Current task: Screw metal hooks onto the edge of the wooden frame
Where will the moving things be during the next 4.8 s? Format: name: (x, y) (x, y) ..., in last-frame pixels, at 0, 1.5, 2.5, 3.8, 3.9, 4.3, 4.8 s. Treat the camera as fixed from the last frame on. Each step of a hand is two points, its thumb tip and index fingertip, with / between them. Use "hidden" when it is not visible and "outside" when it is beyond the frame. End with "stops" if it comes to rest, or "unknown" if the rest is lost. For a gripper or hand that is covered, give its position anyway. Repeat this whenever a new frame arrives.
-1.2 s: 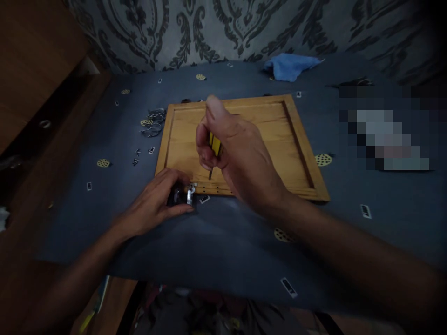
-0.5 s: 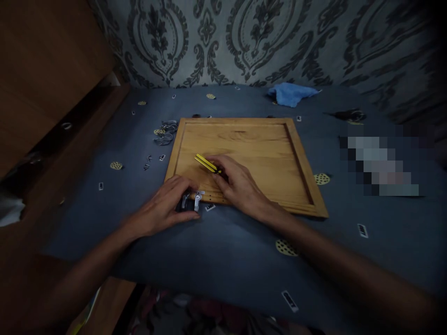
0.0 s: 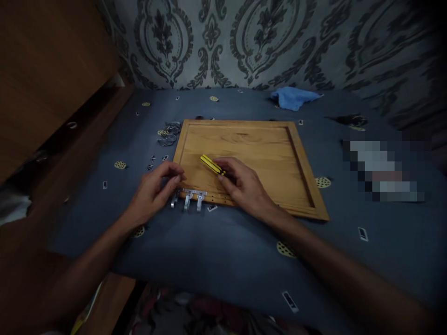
yellow and black screwdriver: (221, 172) (216, 172) (219, 162) stops
silver metal hook: hidden hidden (196, 181) (214, 202) stops
left hand: (181, 176)/(182, 176) (156, 141)/(158, 144) unknown
right hand: (220, 176)/(209, 163) (222, 171)/(213, 170) (207, 188)/(201, 188) (209, 208)/(211, 218) (209, 208)/(211, 218) (209, 209)/(211, 218) (215, 209)/(211, 215)

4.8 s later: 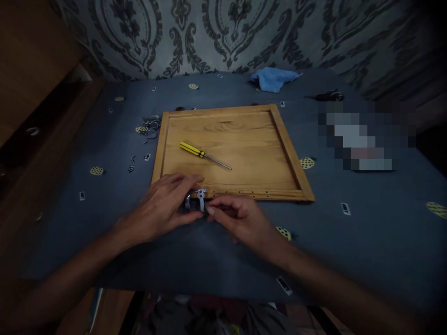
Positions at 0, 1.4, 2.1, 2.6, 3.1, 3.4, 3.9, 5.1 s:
right hand: (204, 207)/(201, 213) (217, 207)/(200, 200) (218, 207)/(201, 200) (215, 209)/(200, 200) (216, 210)/(202, 206) (215, 211)/(202, 206) (215, 214)/(202, 208) (212, 213)/(201, 207)

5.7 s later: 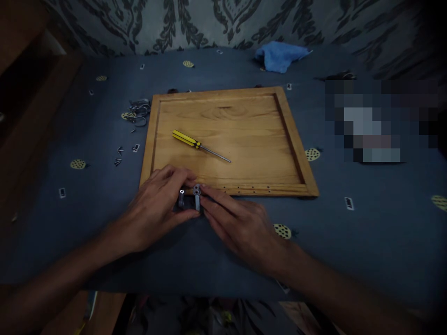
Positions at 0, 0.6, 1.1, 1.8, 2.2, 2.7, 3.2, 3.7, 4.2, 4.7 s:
left hand: (194, 208)/(195, 183) (196, 209)/(196, 185) (193, 209)/(193, 170) (192, 207)/(198, 175) (193, 209)/(198, 176) (194, 209)/(198, 175) (194, 211)/(196, 169) (194, 209)/(201, 172) stops

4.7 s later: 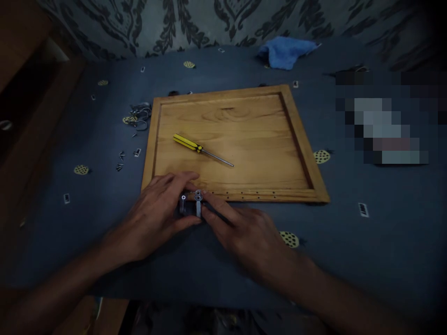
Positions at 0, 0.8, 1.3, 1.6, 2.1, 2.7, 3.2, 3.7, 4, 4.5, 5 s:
small screw: hidden hidden hidden hidden hidden hidden hidden (186, 177) (199, 189) stops
left hand: (199, 216)/(200, 178) (106, 138)/(106, 128) (109, 141)/(114, 137) (111, 144)/(119, 142) (135, 154)/(138, 154) (133, 154)/(135, 156) (130, 151)/(130, 154) (184, 176)/(180, 178) (197, 188)/(192, 191) stops

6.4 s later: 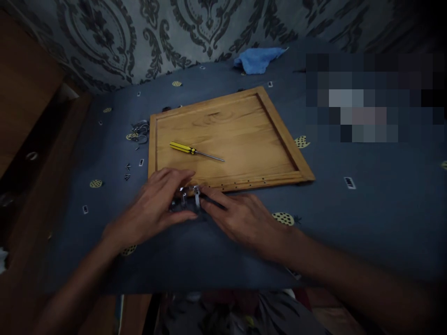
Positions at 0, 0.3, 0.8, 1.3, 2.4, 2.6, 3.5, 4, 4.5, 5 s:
yellow and black screwdriver: (196, 152) (196, 152) (196, 152) (196, 152) (213, 151) (207, 168) (201, 175) (201, 176) (200, 177) (195, 176)
right hand: (214, 208)/(200, 202) (212, 209)/(202, 205) (212, 208)/(199, 202) (214, 195)/(199, 190) (193, 147)/(214, 137) (191, 163)/(206, 154) (188, 175)/(196, 167) (185, 179)/(195, 168) (181, 182)/(193, 172) (180, 180)/(189, 168)

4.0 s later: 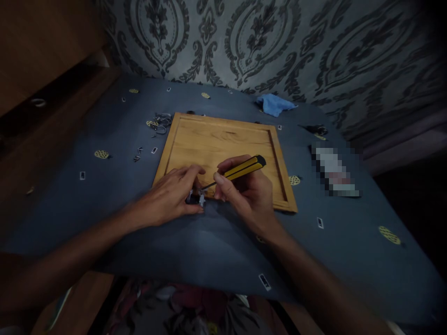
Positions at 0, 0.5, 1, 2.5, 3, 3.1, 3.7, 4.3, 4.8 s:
yellow and black screwdriver: (226, 177) (225, 177) (223, 175) (224, 164) (222, 166) (221, 167) (224, 167) stops
right hand: (211, 175)/(219, 169) (208, 176)/(216, 172) (211, 174)/(213, 168) (217, 161)/(222, 155) (215, 163)/(221, 159) (215, 164)/(223, 160) (221, 162)/(223, 161) (221, 164)/(234, 165) (221, 162)/(225, 160)

